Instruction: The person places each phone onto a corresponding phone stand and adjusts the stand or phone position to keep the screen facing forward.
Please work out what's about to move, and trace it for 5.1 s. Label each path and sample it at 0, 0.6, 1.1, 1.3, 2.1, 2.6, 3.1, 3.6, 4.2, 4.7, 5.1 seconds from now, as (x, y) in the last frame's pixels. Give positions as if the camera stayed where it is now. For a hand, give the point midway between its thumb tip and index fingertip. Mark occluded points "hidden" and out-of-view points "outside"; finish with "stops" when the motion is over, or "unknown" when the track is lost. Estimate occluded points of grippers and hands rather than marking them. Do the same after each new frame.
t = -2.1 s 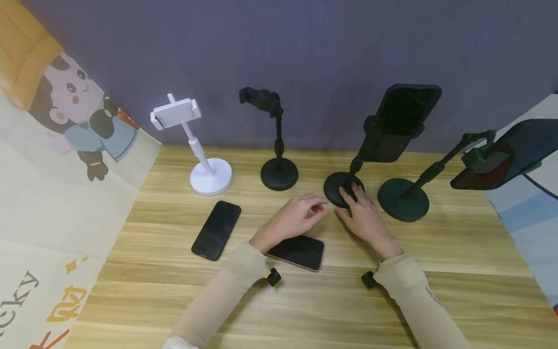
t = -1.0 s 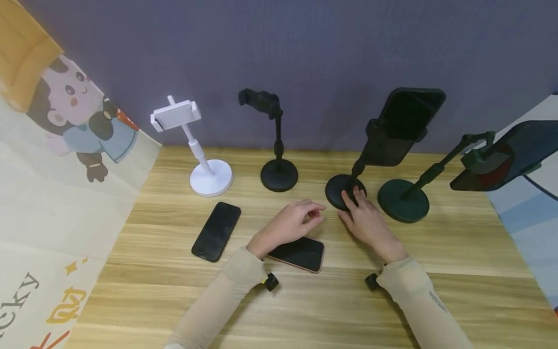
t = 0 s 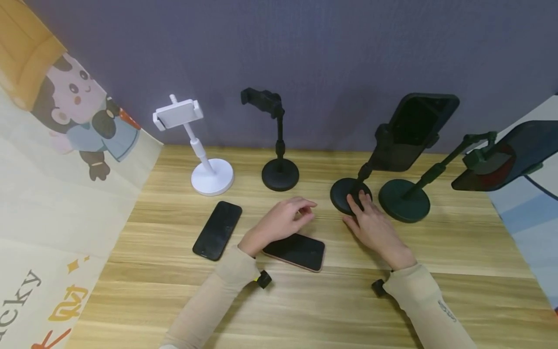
left hand: (318, 212) (313, 210) (310, 213) (306, 213) (294, 211) (281, 195) (258, 142) (245, 92) (249, 84) (251, 89) (254, 92)
right hand: (350, 206) (350, 208) (350, 208) (349, 209) (342, 218) (334, 223) (333, 224) (332, 224) (329, 218) (312, 207) (299, 197)

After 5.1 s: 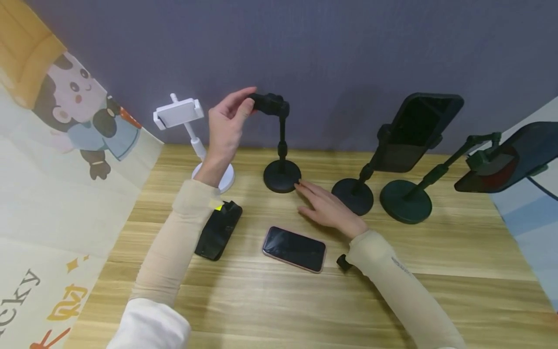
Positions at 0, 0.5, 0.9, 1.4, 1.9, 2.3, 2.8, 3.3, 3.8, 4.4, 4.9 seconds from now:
black phone stand: (282, 146) (282, 147) (283, 147) (288, 154) (295, 158) (298, 161) (301, 163) (304, 165) (306, 165) stops
left hand: (255, 92) (255, 93) (257, 96) (269, 108) (280, 118) (285, 122) (290, 127) (295, 128) (295, 127) (295, 126) (297, 123)
right hand: (299, 197) (286, 193) (287, 193) (296, 198) (302, 203) (305, 205) (309, 208) stops

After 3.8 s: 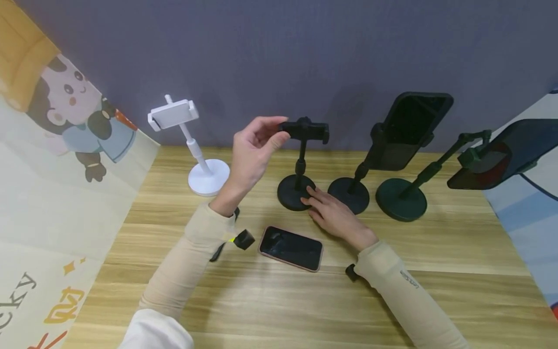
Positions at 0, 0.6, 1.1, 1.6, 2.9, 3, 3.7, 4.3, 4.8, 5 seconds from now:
left hand: (288, 127) (288, 125) (290, 123) (288, 122) (270, 168) (270, 174) (265, 210) (269, 228) stops
right hand: (308, 208) (307, 207) (309, 205) (308, 206) (309, 213) (309, 214) (305, 218) (294, 228) (284, 235) (279, 238)

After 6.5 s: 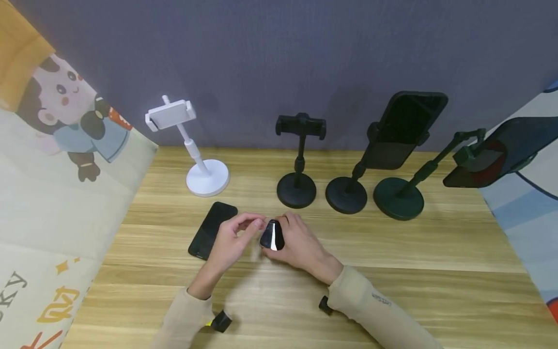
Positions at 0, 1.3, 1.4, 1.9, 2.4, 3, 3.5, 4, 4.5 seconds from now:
phone in pink case: (276, 237) (287, 220) (288, 219) (292, 212) (294, 211) (296, 209) (298, 207) (299, 204) (298, 202)
left hand: (264, 222) (269, 219) (270, 219) (282, 225) (289, 227) (289, 229) (291, 224) (291, 220) (291, 214)
right hand: (271, 237) (280, 211) (283, 210) (292, 200) (295, 199) (296, 199) (295, 195) stops

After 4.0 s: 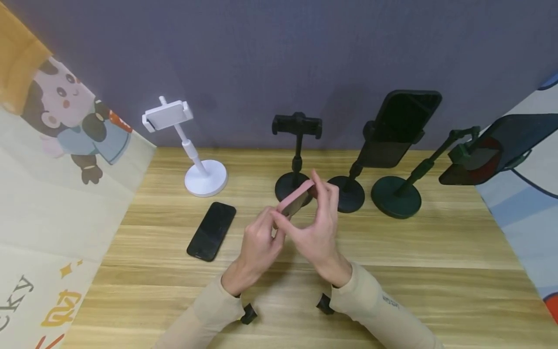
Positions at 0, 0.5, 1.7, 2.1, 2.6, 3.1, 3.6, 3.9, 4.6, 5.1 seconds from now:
phone in pink case: (295, 203) (293, 200) (305, 207) (302, 211) (302, 213) (301, 213) (299, 211) (301, 198) (305, 171) (304, 154)
left hand: (288, 219) (289, 213) (275, 177) (267, 131) (281, 114) stops
right hand: (297, 191) (294, 191) (309, 193) (305, 198) (304, 200) (303, 201) (300, 199) (303, 187) (304, 156) (302, 135)

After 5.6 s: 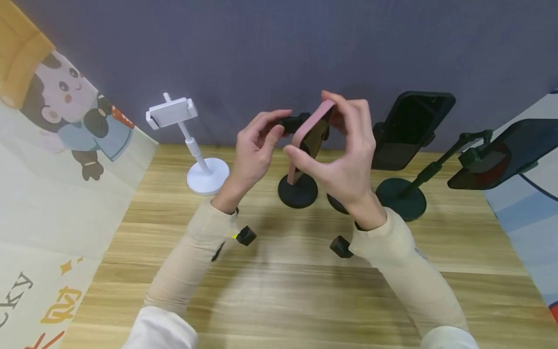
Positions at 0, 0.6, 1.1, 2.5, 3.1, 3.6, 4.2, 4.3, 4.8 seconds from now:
phone in pink case: (310, 140) (307, 134) (308, 128) (310, 124) (311, 122) (308, 122) (310, 122) stops
left hand: (289, 118) (290, 119) (291, 123) (295, 132) (294, 130) (294, 128) (289, 124) (292, 125) (295, 126)
right hand: (310, 119) (305, 109) (305, 101) (311, 94) (312, 90) (310, 92) (311, 95) stops

